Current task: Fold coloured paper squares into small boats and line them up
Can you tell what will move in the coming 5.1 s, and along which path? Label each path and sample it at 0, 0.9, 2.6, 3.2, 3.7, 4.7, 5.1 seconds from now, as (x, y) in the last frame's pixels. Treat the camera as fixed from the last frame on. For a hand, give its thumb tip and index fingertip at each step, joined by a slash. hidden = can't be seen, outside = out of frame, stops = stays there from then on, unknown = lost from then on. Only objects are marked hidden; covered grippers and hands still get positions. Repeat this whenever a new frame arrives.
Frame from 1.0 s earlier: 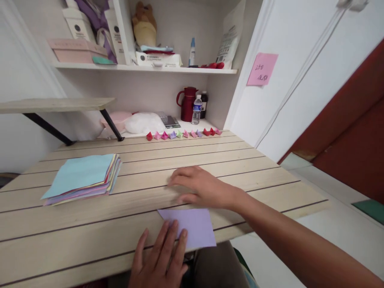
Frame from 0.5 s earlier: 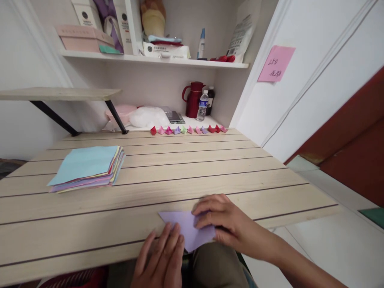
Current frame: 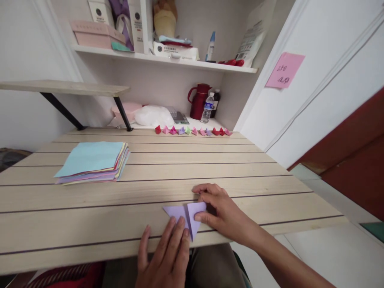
purple paper sheet: (188, 218) (189, 218) (186, 216) (185, 218) (186, 217) (184, 153) (180, 156)
left hand: (188, 251)/(191, 234) (194, 257)/(197, 231) (180, 253)/(195, 232) (188, 258)/(196, 232) (184, 254)/(196, 232) (165, 146)/(167, 147) (170, 151)/(169, 156)
right hand: (194, 216)/(200, 211) (192, 218)/(204, 210) (189, 223)/(190, 210) (190, 225)/(188, 213) (189, 211)/(191, 209) (187, 149)/(192, 156) (185, 152)/(190, 158)

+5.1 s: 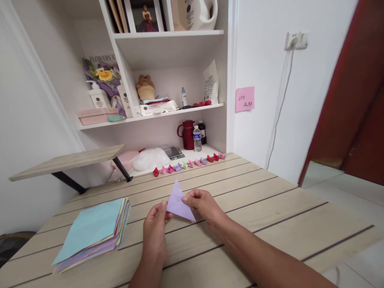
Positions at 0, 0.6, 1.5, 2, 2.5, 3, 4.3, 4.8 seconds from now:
purple paper sheet: (179, 203) (174, 204) (182, 217) (185, 212) (186, 212) (186, 212) (189, 233) (189, 236)
left hand: (168, 201)/(169, 205) (170, 204)/(168, 209) (177, 209)/(177, 217) (177, 207)/(176, 215) (176, 205)/(176, 215) (177, 204)/(180, 213) (176, 224)/(182, 217) (181, 239)/(185, 223)
right hand: (181, 199)/(189, 203) (191, 184)/(191, 195) (184, 196)/(178, 196) (184, 205)/(179, 187) (185, 213)/(184, 203) (183, 212)/(184, 206) (189, 224)/(186, 219) (192, 227)/(185, 223)

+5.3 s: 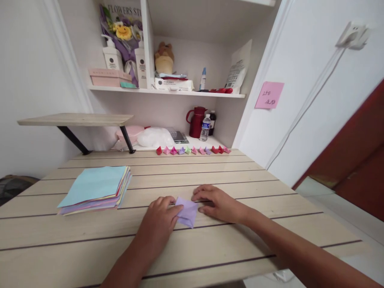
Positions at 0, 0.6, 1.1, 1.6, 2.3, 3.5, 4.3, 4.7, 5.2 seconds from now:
purple paper sheet: (187, 212) (185, 214) (189, 224) stops
left hand: (173, 215)/(184, 208) (170, 209)/(175, 204) (184, 256)/(185, 218) (183, 239)/(187, 221) (179, 226)/(182, 226) (177, 229)/(183, 202) (179, 230)/(182, 220) (179, 231)/(181, 221) (176, 229)/(179, 230)
right hand: (203, 210)/(193, 203) (203, 240)/(189, 211) (204, 241)/(189, 220) (198, 229)/(193, 224) (193, 217)/(195, 218) (194, 214)/(198, 221) (201, 236)/(188, 210) (204, 225)/(189, 220) (194, 220)/(195, 222)

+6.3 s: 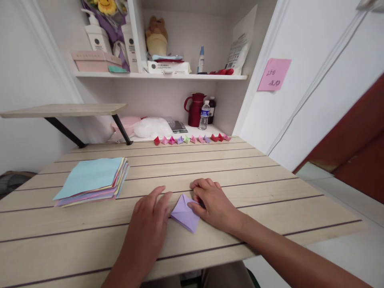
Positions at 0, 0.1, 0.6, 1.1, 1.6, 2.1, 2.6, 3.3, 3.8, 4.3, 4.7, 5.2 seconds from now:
purple paper sheet: (185, 214) (189, 215) (188, 214) (189, 212) (190, 211) (188, 212) (188, 210) (190, 212) (181, 242) (203, 211) (198, 210) (196, 223)
left hand: (165, 209)/(172, 194) (179, 222)/(188, 202) (180, 233)/(185, 210) (182, 234)/(189, 212) (183, 233)/(191, 212) (182, 233)/(190, 212) (180, 233)/(190, 214) (181, 233)/(191, 214) (173, 251)/(174, 215) (180, 234)/(181, 206) (189, 209)/(187, 221) (191, 213)/(185, 213)
right hand: (192, 205)/(198, 205) (192, 205)/(198, 206) (192, 205)/(199, 206) (192, 206)/(199, 205) (208, 215)/(195, 194) (195, 252)/(189, 211) (185, 227)/(187, 199) (213, 232)/(202, 208) (195, 271)/(180, 245) (204, 208)/(208, 211) (213, 201)/(206, 199) (209, 223)/(191, 219)

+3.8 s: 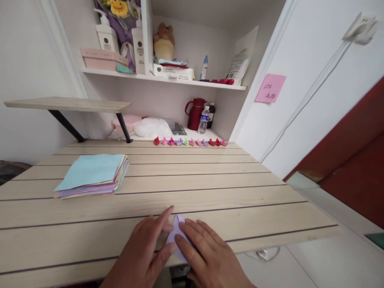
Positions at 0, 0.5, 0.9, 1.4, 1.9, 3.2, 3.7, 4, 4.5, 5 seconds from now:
purple paper sheet: (177, 236) (200, 208) (195, 207) (192, 220) (191, 220) (188, 230) (186, 228) stops
left hand: (170, 244)/(172, 211) (179, 226)/(179, 203) (187, 205)/(185, 217) (188, 210)/(182, 210) (192, 249)/(187, 216) (179, 243)/(181, 240) (175, 233)/(179, 230) (175, 232)/(177, 224) (175, 231)/(176, 227) (171, 245)/(177, 221)
right hand: (188, 264)/(176, 239) (201, 204)/(204, 208) (209, 199)/(202, 197) (204, 220)/(188, 216) (198, 240)/(187, 214) (197, 238)/(195, 234) (193, 226)/(196, 224) (193, 226)/(197, 226) (196, 225)/(185, 205) (194, 224)/(183, 223)

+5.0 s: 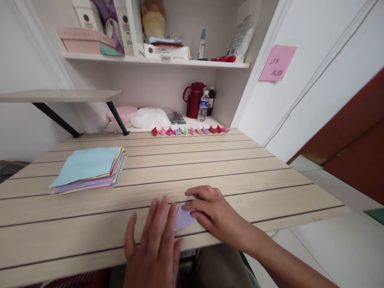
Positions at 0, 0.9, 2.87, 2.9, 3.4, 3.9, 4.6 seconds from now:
purple paper sheet: (184, 218) (190, 212) (194, 204) (191, 192) (173, 166) (173, 164) (172, 161)
left hand: (171, 235)/(176, 211) (173, 251)/(190, 222) (161, 214)/(157, 190) (161, 214)/(157, 190) (168, 156)/(162, 152) (174, 161)/(175, 167) (172, 156)/(178, 166)
right hand: (195, 212)/(183, 212) (199, 214)/(187, 205) (193, 207)/(199, 212) (190, 195)/(198, 201) (168, 168)/(175, 169) (168, 161)/(174, 166) (184, 150)/(174, 150)

